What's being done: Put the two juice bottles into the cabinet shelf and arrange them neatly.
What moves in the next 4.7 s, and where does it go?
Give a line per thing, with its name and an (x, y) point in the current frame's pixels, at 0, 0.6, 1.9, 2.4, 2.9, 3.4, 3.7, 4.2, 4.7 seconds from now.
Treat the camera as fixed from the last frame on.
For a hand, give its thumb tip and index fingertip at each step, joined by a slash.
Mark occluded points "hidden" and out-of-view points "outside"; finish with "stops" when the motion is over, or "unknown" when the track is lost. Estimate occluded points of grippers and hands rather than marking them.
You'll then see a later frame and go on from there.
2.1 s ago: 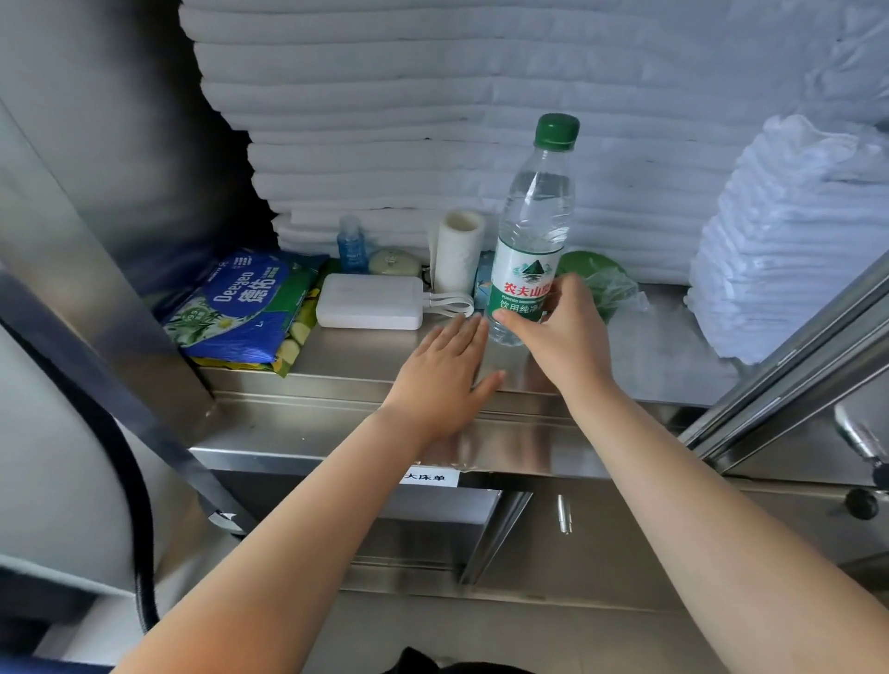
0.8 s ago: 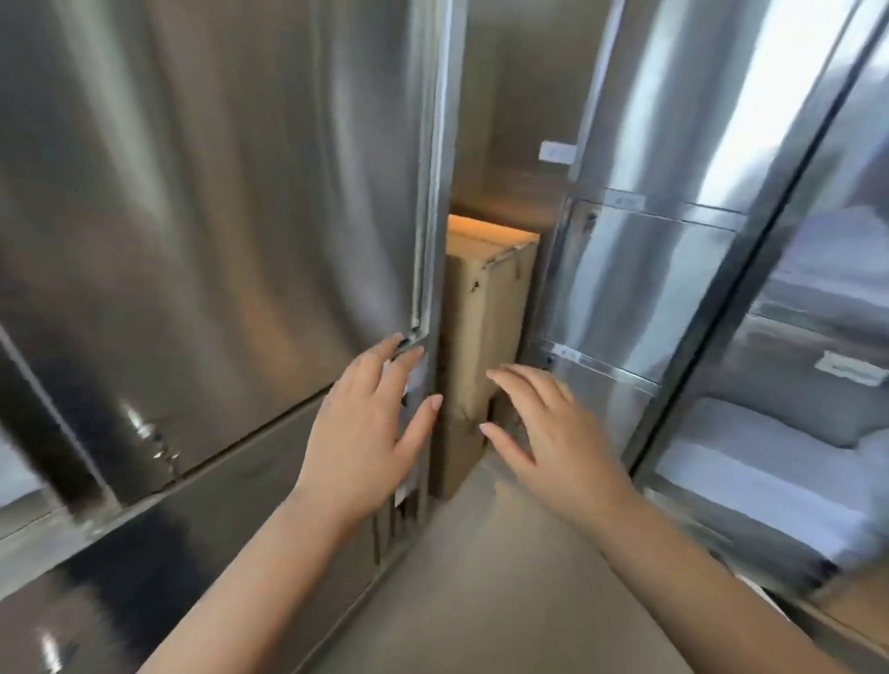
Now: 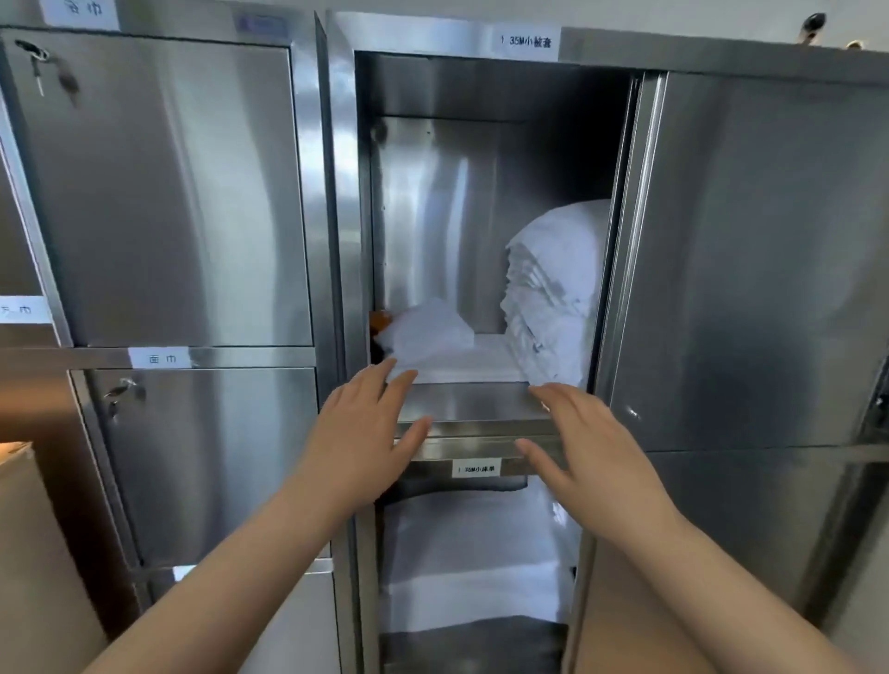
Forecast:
orange juice bottle: (381, 321) (381, 321) (386, 310) (384, 313) (383, 313) (383, 313) (383, 312) (386, 314) (398, 307)
yellow juice bottle: hidden hidden (403, 314) (400, 320) (399, 319) (400, 319) (400, 322) (409, 298) (425, 283)
left hand: (429, 416)/(413, 365) (454, 327)/(441, 306) (394, 319)/(389, 304) (397, 330)/(394, 319) (393, 327)/(389, 318) (393, 327)/(388, 318) (393, 327)/(389, 318) (394, 324)/(384, 311) (406, 311)/(397, 305)
right hand: (517, 440)/(527, 386) (498, 331)/(500, 308) (413, 310)/(413, 316) (405, 316)/(402, 314) (404, 315)/(399, 313) (406, 313)/(404, 313) (410, 318)/(411, 321) (414, 286)/(412, 279) (433, 272)/(437, 262)

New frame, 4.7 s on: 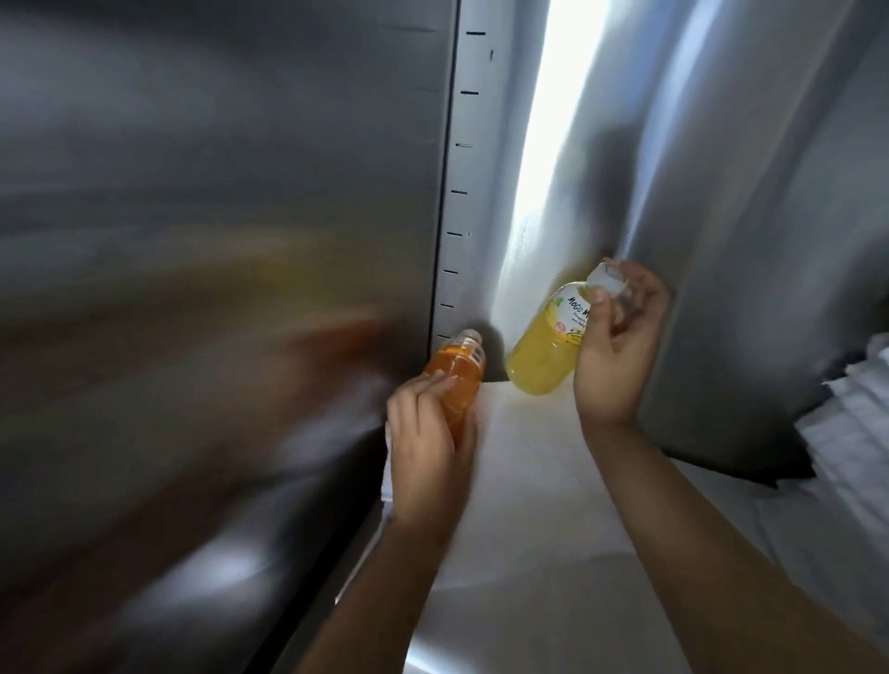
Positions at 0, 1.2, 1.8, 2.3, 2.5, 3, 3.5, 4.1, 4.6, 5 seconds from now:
orange juice bottle: (454, 379) (500, 578) hidden hidden hidden hidden hidden hidden hidden hidden
yellow juice bottle: (557, 333) (712, 627) hidden hidden hidden hidden hidden hidden hidden hidden
left hand: (471, 408)/(448, 382) outside/(483, 565) unknown
right hand: (597, 295)/(619, 268) (640, 618)/(707, 511) unknown

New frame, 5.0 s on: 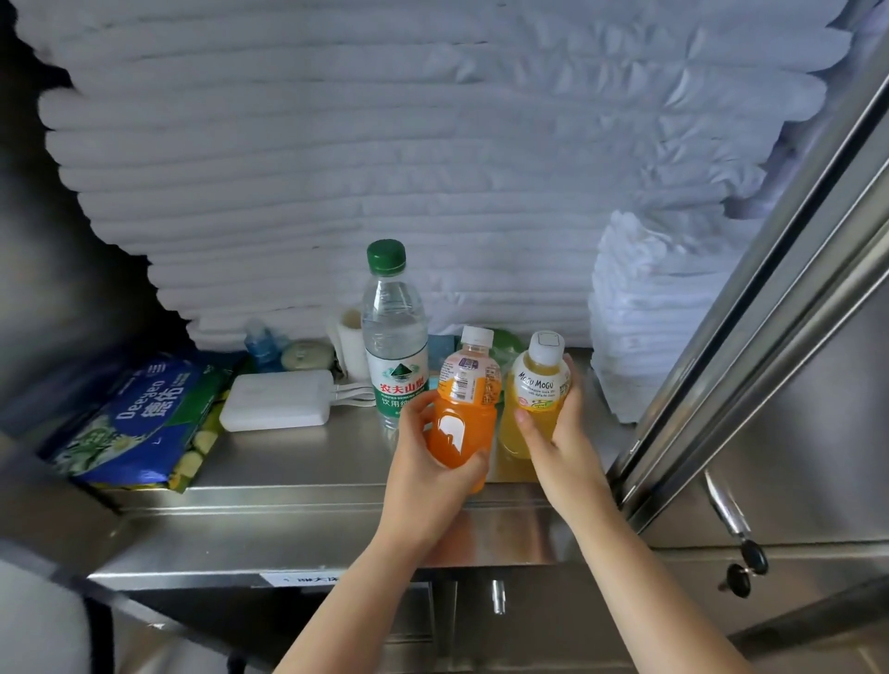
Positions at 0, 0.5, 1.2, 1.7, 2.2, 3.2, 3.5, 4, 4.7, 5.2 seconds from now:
orange juice bottle: (465, 406) (471, 410) (476, 410) (480, 405) (478, 399) (478, 396) (476, 397) (465, 388) (459, 366) (470, 376)
yellow juice bottle: (535, 396) (538, 396) (539, 396) (541, 394) (540, 394) (539, 396) (536, 398) (525, 394) (518, 384) (516, 384)
left hand: (492, 453)/(444, 389) (492, 446)/(452, 391) (509, 445)/(470, 404) (510, 444)/(471, 370) (511, 441)/(456, 389) (487, 431)/(444, 367) (475, 456)/(455, 392) (481, 496)/(458, 427) (482, 450)/(480, 387) (465, 397)/(467, 335)
right hand: (514, 407)/(554, 353) (519, 417)/(565, 367) (520, 416)/(558, 368) (524, 415)/(558, 368) (524, 419)/(559, 369) (525, 420)/(561, 369) (527, 422)/(562, 368) (521, 419)/(556, 373) (506, 419)/(536, 369) (508, 420)/(535, 370)

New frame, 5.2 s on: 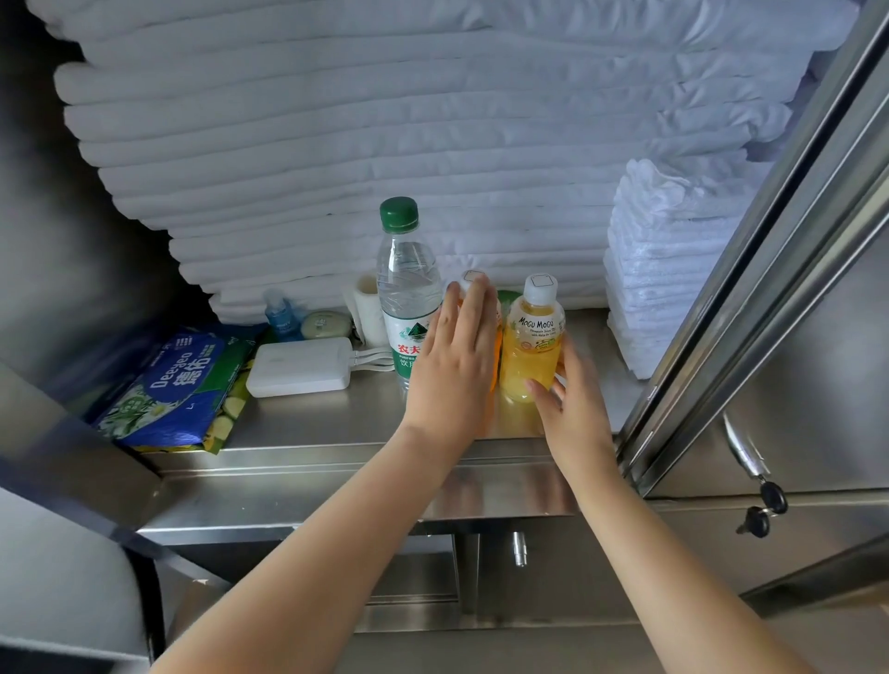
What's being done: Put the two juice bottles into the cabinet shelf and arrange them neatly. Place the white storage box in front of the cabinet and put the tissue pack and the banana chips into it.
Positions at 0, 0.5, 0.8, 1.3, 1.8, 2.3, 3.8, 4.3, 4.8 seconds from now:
left hand: (481, 355)/(481, 293) (488, 371)/(480, 290) (486, 368)/(485, 293) (499, 444)/(488, 376) (468, 464)/(466, 417) (493, 523)/(479, 458) unknown
right hand: (524, 378)/(551, 327) (526, 379)/(550, 328) (526, 376)/(550, 322) (527, 386)/(547, 351) (523, 434)/(550, 404) (539, 525)/(552, 474) unknown

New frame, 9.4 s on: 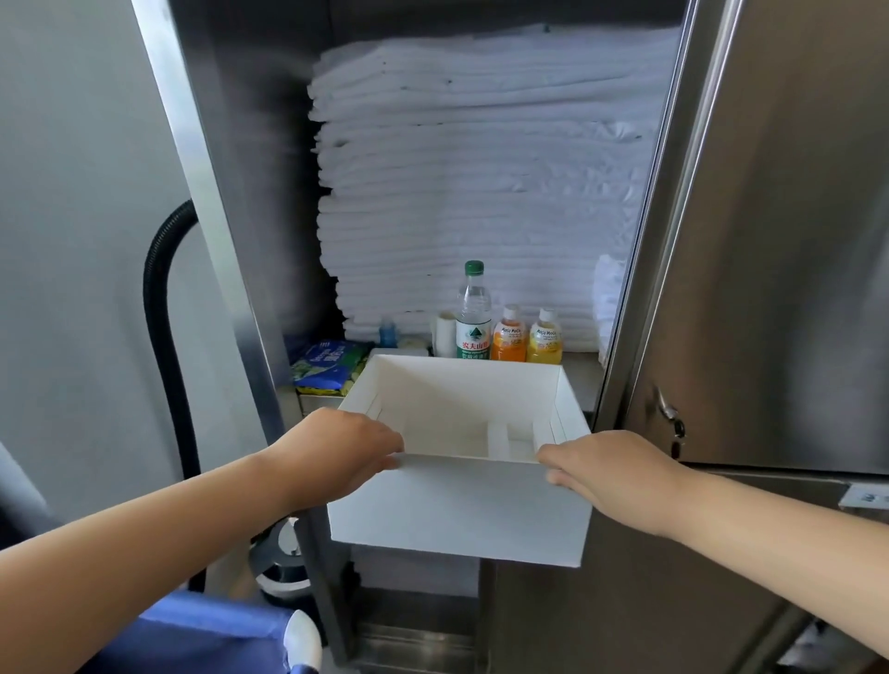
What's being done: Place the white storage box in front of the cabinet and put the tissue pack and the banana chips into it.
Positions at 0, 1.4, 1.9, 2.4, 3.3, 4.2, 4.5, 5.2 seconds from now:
white storage box: (461, 452) (442, 446) stops
blue tissue pack: (331, 366) (331, 366) (331, 366) (331, 366) (326, 358) (325, 346) (357, 318) (377, 375)
left hand: (403, 451)/(402, 447) (380, 468)/(396, 419) (391, 384)/(384, 348) (371, 370)/(385, 348) (345, 388)/(343, 359) (324, 366)/(342, 333) (338, 355)/(355, 321) (394, 404)/(412, 401)
right hand: (545, 471)/(562, 477) (506, 392)/(499, 358) (494, 387)/(472, 353) (426, 374)/(397, 353) (418, 367)/(397, 360) (421, 369)/(398, 362) (418, 366)/(397, 349) (412, 361)/(395, 343)

